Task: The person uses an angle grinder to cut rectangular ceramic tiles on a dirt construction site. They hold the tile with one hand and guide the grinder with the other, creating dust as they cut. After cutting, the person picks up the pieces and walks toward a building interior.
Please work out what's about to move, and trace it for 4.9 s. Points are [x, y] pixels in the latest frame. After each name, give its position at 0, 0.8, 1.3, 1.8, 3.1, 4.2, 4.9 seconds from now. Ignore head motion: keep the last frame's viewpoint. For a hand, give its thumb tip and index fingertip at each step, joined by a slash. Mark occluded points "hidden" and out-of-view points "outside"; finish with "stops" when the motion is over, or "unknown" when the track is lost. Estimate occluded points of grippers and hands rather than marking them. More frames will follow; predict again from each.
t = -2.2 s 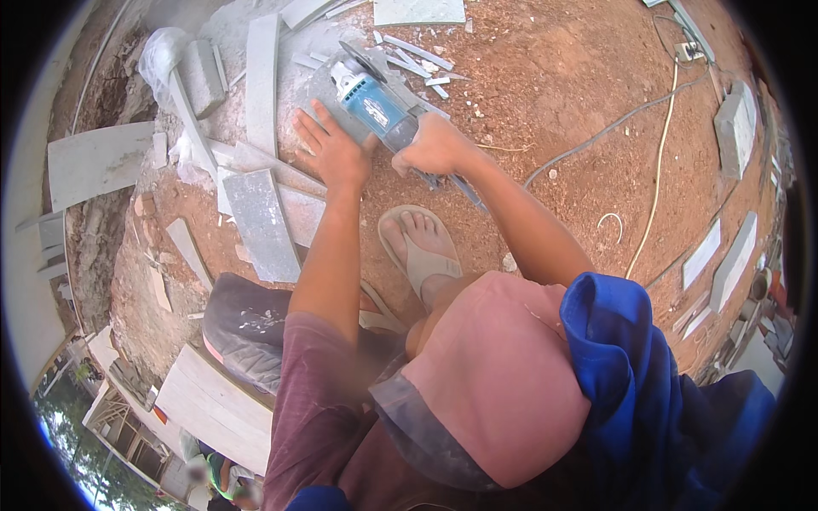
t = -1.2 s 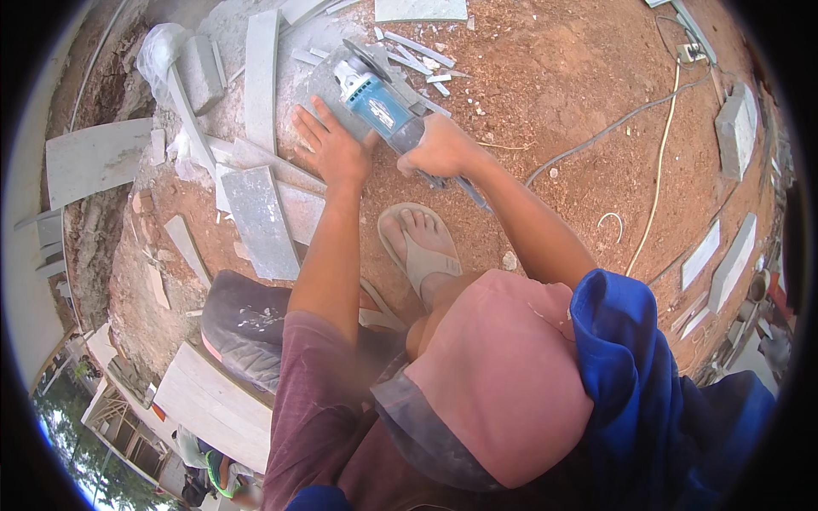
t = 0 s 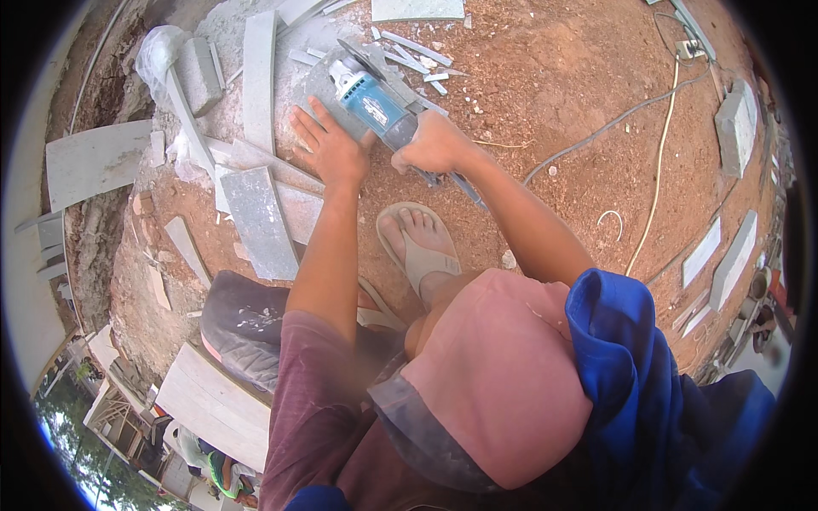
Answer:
blue angle grinder: [374, 105] [385, 113] [376, 104] [379, 110] [384, 112] [382, 111] [395, 121]
right hand: [403, 164]/[422, 153] [414, 173]/[431, 163] [403, 164]/[420, 153] [410, 170]/[428, 161] [414, 171]/[430, 160] [410, 169]/[429, 156] [424, 180]/[443, 165]

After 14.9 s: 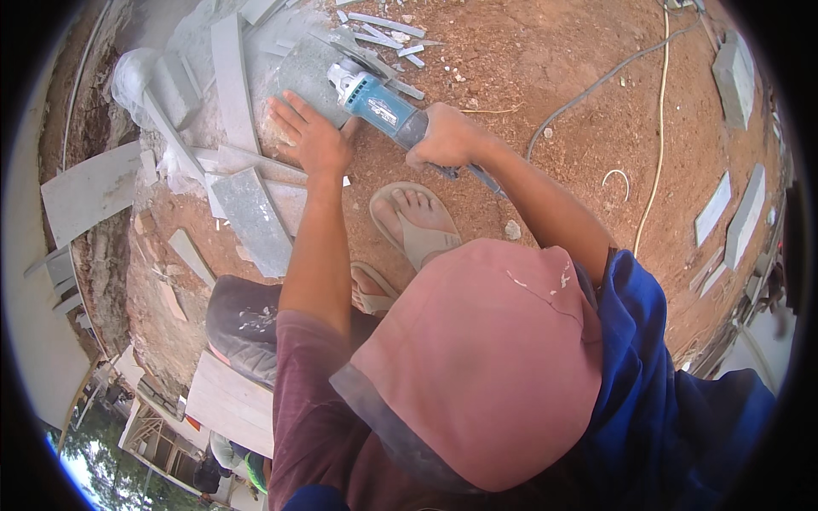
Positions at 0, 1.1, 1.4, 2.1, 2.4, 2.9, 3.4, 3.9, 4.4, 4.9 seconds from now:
blue angle grinder: [378, 103] [384, 109] [388, 110] [390, 112] [388, 110] [392, 115] [391, 114] [389, 115] stops

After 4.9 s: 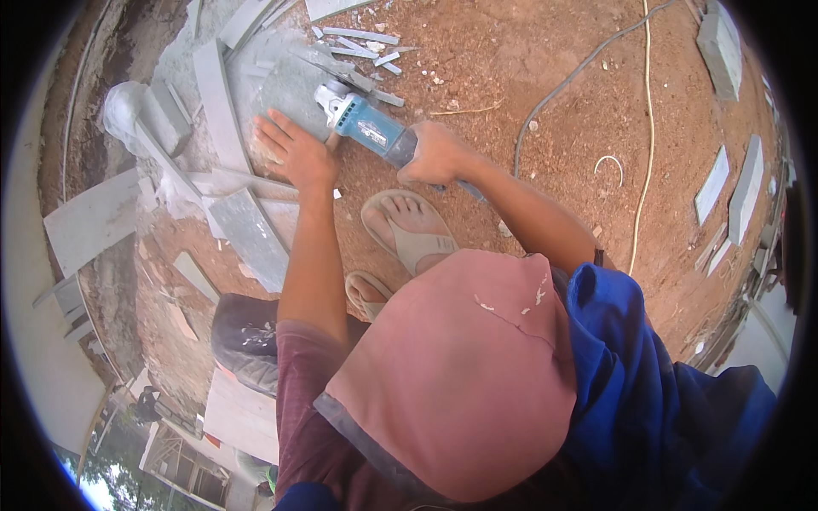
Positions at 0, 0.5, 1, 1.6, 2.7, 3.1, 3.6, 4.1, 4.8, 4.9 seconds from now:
blue angle grinder: [367, 124] [373, 127] [370, 123] [448, 104] [341, 109] [351, 118] [359, 122] [367, 127] stops
right hand: [408, 176]/[417, 158] [414, 179]/[419, 154] [407, 175]/[415, 156] [460, 170]/[465, 148] [380, 160]/[395, 141] [391, 170]/[406, 152] [399, 176]/[418, 163] [407, 179]/[423, 163] stops

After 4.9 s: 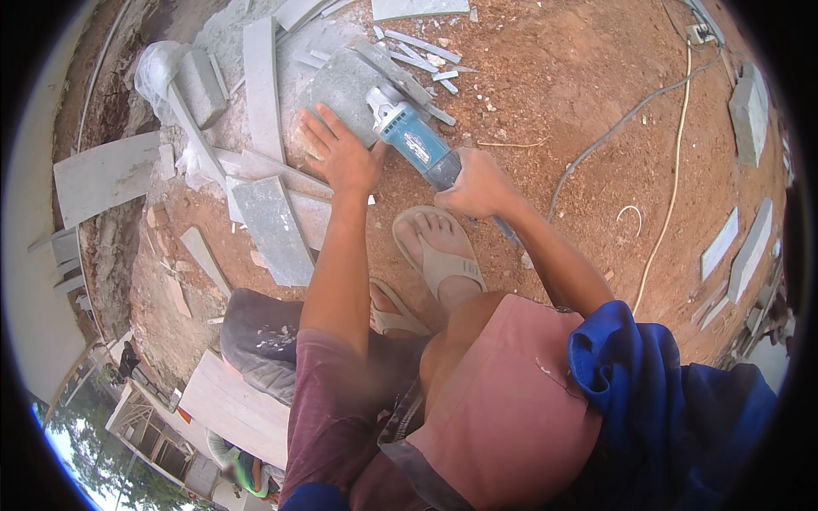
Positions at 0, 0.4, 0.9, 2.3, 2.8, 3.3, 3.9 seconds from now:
blue angle grinder: [413, 138] [399, 126] [399, 125] [507, 106] [486, 99] [497, 111] [523, 115]
small gray tile: hidden hidden [345, 92] [233, 213] [253, 291] [262, 305] [262, 305]
right hand: [444, 195]/[463, 181] [434, 187]/[451, 172] [434, 188]/[454, 175] [510, 180]/[514, 164] [499, 177]/[499, 161] [506, 193]/[510, 178] [519, 189]/[525, 169]

